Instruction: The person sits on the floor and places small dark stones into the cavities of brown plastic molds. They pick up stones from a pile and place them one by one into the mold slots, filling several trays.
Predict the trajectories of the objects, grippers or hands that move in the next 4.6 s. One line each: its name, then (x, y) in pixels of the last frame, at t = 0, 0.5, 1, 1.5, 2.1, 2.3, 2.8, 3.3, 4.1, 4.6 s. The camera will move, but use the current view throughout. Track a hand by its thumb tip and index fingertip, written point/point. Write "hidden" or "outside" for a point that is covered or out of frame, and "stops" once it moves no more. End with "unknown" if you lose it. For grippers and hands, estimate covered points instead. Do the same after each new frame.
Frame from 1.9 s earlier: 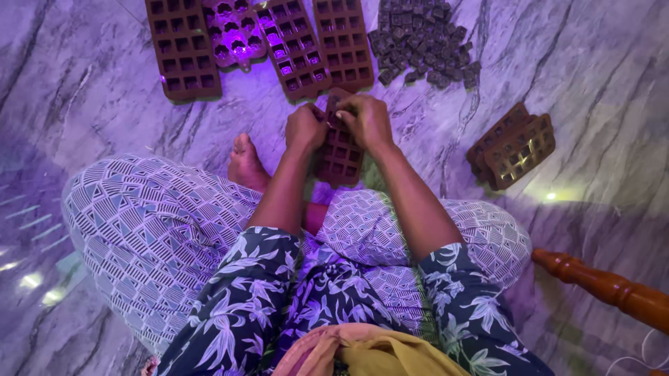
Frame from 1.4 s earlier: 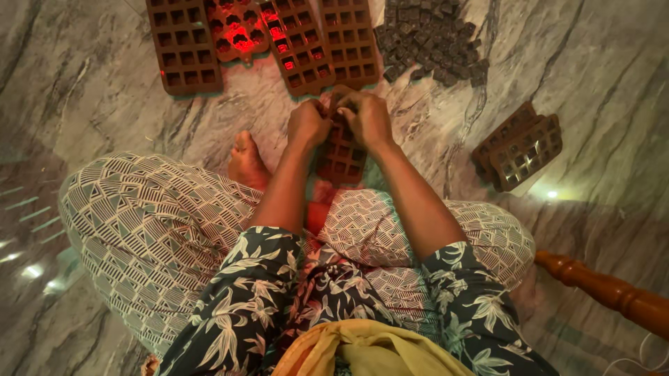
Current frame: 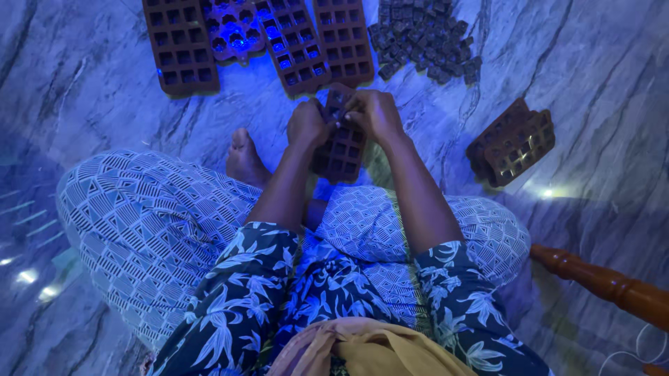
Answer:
right hand: (351, 119)/(351, 108) (351, 114)/(353, 107) (351, 116)/(353, 107) (370, 93)/(368, 94) (381, 93)/(380, 91) (366, 112)/(368, 105) (364, 119)/(369, 116) (368, 118)/(372, 113) (383, 85)/(384, 52) (393, 95)/(400, 73)

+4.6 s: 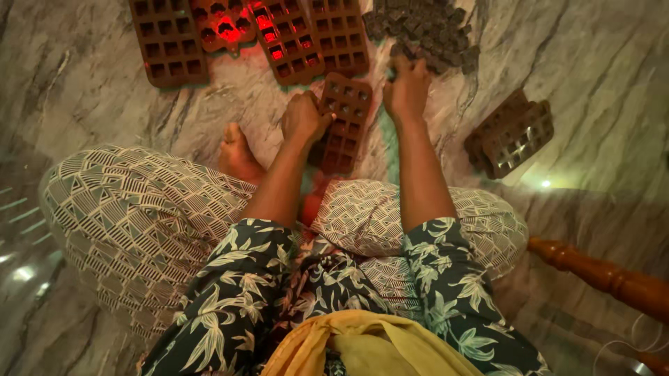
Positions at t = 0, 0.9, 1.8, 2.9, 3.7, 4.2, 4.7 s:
handful of small dark stones: (402, 65) (379, 94) (351, 100) (344, 112) (343, 111) (358, 114) hidden
left hand: (333, 117)/(314, 104) (328, 100)/(320, 98) (338, 102)/(345, 88) (331, 127)/(329, 109) (325, 106)/(320, 102) (328, 121)/(326, 107) (325, 113)/(318, 110)
right hand: (388, 86)/(395, 63) (365, 101)/(374, 88) (369, 87)/(362, 82) (345, 129)/(347, 111) (342, 127)/(347, 112) (360, 128)/(366, 109) (360, 126)/(363, 112)

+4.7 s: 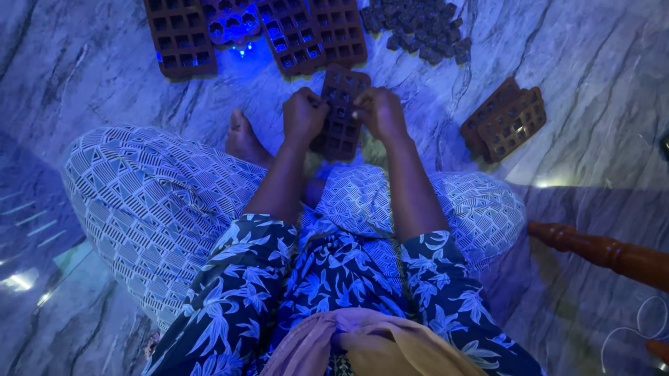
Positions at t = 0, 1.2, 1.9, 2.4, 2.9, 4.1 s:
handful of small dark stones: hidden hidden (406, 51) (400, 74) (345, 106) (346, 121)
left hand: (324, 105)/(317, 103) (354, 72)/(346, 77) (328, 219)/(345, 210) (291, 51)/(282, 56) (338, 112)/(341, 98) (322, 124)/(326, 114)
right hand: (357, 117)/(360, 104) (408, 74)/(431, 45) (403, 71)/(400, 34) (387, 74)/(394, 69) (352, 102)/(346, 96) (348, 125)/(347, 117)

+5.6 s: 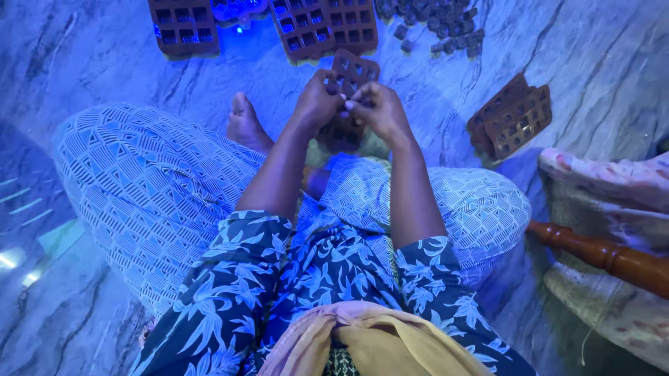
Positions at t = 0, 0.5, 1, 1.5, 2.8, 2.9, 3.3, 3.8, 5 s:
brown mold with round flower cavities: (239, 8) (239, 8) (239, 8) (239, 8) hidden hidden (348, 71) (362, 93) (356, 97)
brown square-cavity mold with filled slots: (301, 15) (301, 15) (301, 15) (301, 15) (295, 24) (298, 21) (284, 27) stops
left hand: (344, 96)/(336, 74) (325, 88)/(323, 79) (321, 94)/(317, 86) (333, 94)/(328, 92) outside outside (338, 103)/(324, 94) (347, 128)/(332, 108) (353, 99)/(327, 78)
right hand: (350, 108)/(357, 101) (363, 120)/(368, 115) (362, 119)/(368, 115) (370, 102)/(377, 98) (394, 71)/(395, 64) (403, 67)/(404, 59) (408, 71)/(414, 63) (392, 71)/(395, 65) (380, 76)/(387, 62)

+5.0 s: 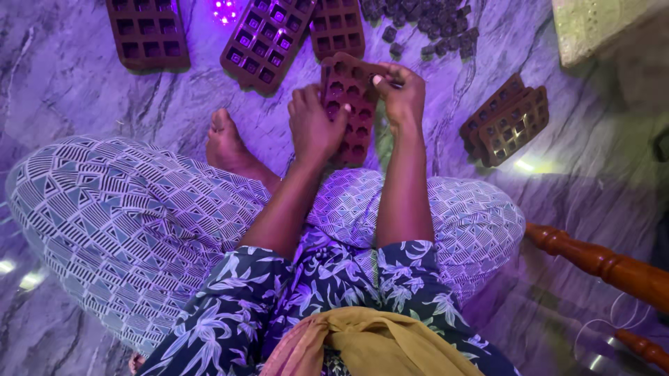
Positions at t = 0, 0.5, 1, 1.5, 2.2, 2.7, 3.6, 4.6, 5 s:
small dark stone: (389, 79) (370, 73) (365, 83) (363, 80) (360, 77) hidden hidden hidden hidden
small dark stone: hidden hidden hidden hidden (410, 20) (352, 85) (347, 78) hidden hidden
left hand: (347, 109)/(319, 87) (360, 80)/(340, 57) (359, 84)/(338, 72) (353, 86)/(333, 71) (341, 81)/(332, 73) (342, 90)/(337, 75) (343, 89)/(337, 68) (344, 86)/(336, 75) (351, 86)/(341, 75)
right hand: (375, 80)/(383, 64) (373, 71)/(377, 58) (358, 86)/(370, 65) (374, 74)/(379, 56) (403, 21)/(413, 9) (356, 82)/(359, 70) (348, 84)/(357, 62) (352, 84)/(361, 74) (352, 80)/(360, 74)

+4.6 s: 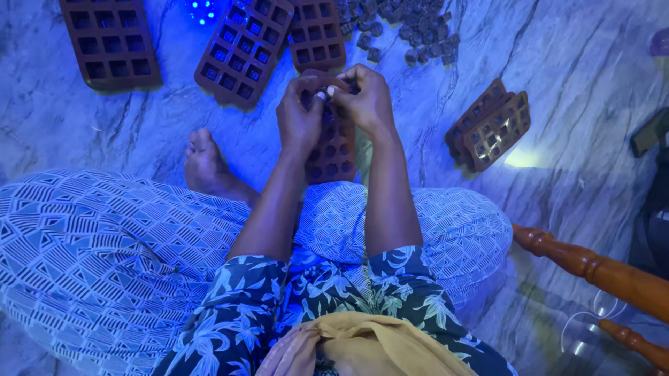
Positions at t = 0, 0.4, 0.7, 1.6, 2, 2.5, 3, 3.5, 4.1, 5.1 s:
brown mold with round flower cavities: (329, 127) (328, 127) (330, 127) (333, 114) (332, 116) (336, 121) (326, 124) stops
small dark stone: hidden hidden hidden (363, 28) (332, 61) (314, 85) (308, 78) (309, 79) (311, 79) (315, 76)
small dark stone: hidden hidden hidden hidden hidden hidden hidden hidden (400, 45) (317, 99)
left hand: (323, 94)/(314, 83) (329, 93)/(319, 83) (325, 92)/(315, 84) (311, 86)/(314, 76) (306, 86)/(308, 74) (309, 89)/(311, 71) (306, 86)/(301, 78) (307, 89)/(297, 76) (320, 103)/(303, 71) (319, 110)/(310, 90)
right hand: (331, 91)/(339, 81) (330, 88)/(337, 81) (324, 89)/(332, 79) (359, 34)/(368, 14) (334, 63)/(336, 52) (315, 88)/(319, 78) (310, 85)/(310, 70) (327, 66)/(330, 58) (395, 49)/(401, 37) (320, 99)/(326, 93)

